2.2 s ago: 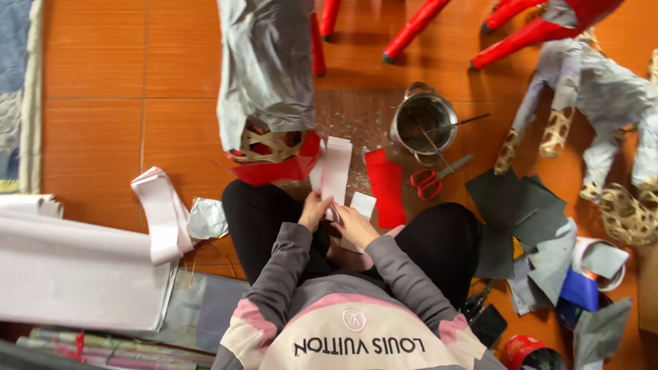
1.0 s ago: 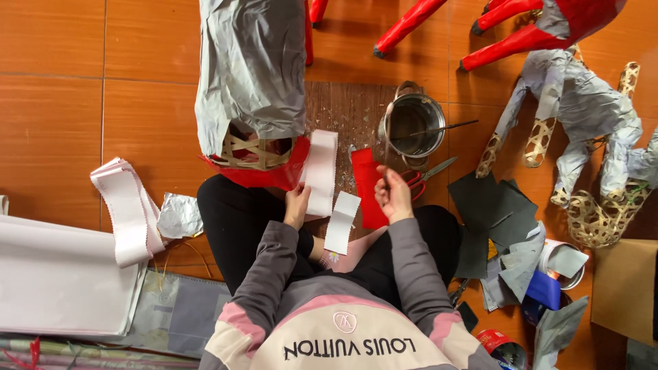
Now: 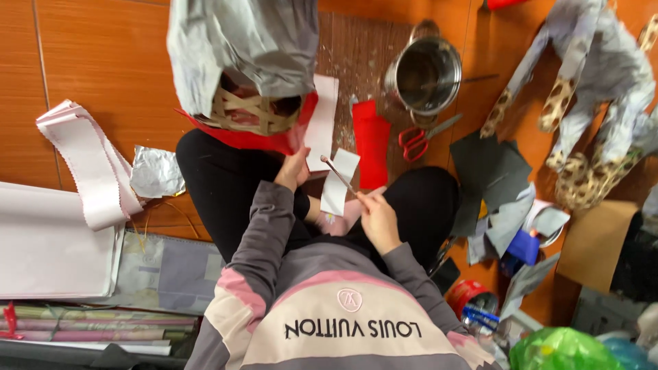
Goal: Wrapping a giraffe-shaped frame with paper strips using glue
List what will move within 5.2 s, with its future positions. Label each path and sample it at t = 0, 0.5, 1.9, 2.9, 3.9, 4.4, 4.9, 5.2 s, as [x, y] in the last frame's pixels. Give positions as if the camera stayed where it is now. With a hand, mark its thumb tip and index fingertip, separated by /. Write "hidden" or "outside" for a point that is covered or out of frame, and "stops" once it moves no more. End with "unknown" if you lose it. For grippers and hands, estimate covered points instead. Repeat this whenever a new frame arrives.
giraffe-shaped bamboo frame with grey and red paper: [247, 62] [247, 62] [247, 62] [206, 2] outside outside outside outside
thin glue brush: [340, 177] hidden hidden [429, 102] stops
long white paper strip: [322, 121] [319, 121] [315, 135] stops
left hand: [310, 144]/[300, 140] [308, 145]/[304, 147] [240, 153]/[241, 136] [166, 75]/[172, 77] [165, 53]/[170, 59] [178, 54]/[176, 55] [154, 64]/[170, 49] [140, 78]/[189, 48]
right hand: [361, 205]/[354, 194] [357, 218]/[349, 205] [375, 100]/[372, 78] [264, 46]/outside [334, 80]/[319, 44] [315, 88]/[309, 55] [315, 89]/[307, 61] [318, 80]/[303, 60]

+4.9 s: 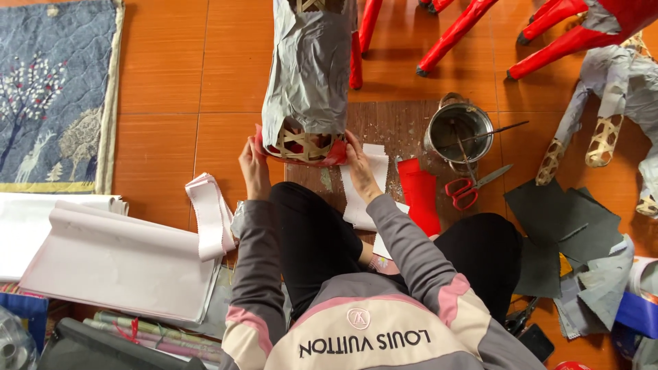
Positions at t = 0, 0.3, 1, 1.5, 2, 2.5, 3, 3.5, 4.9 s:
giraffe-shaped bamboo frame with grey and red paper: [308, 77] [308, 82] [300, 116] [300, 116] [299, 87] [299, 75] [249, 75] [235, 135] [246, 130]
short white paper strip: [385, 241] [385, 241] [383, 226] [383, 226] [382, 227] [373, 248] stops
left hand: [251, 135]/[261, 128] [243, 135]/[270, 122] [292, 192]/[295, 188] [312, 196]/[313, 193] [269, 174]/[273, 173] [263, 156]/[259, 153] [206, 147]/[204, 147] [219, 164]/[214, 158] [181, 113]/[191, 118]
right hand: [348, 142]/[343, 127] [349, 136]/[339, 126] [372, 230]/[372, 219] [372, 221]/[371, 215] [367, 221]/[369, 214] [329, 173]/[340, 134] [299, 164]/[301, 138] [292, 171]/[300, 155] [312, 215]/[325, 178]

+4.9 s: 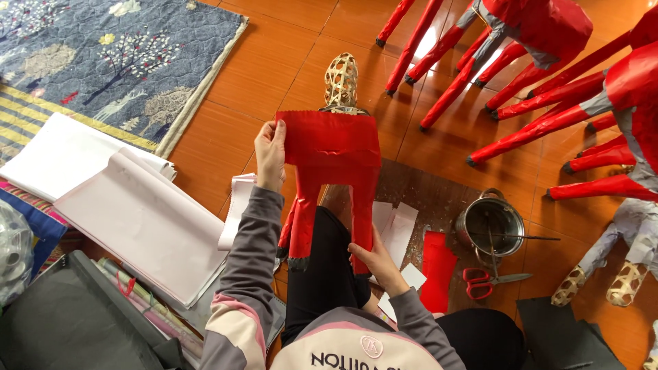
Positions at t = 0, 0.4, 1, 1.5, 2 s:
left hand: [280, 120]/[284, 126] [278, 120]/[286, 133] [291, 124]/[295, 136] [290, 123]/[292, 129] [295, 129]/[297, 134]
right hand: [348, 244]/[368, 217] [349, 242]/[369, 219] [378, 146]/[380, 128] [368, 142]/[373, 128] [371, 144]/[368, 131]

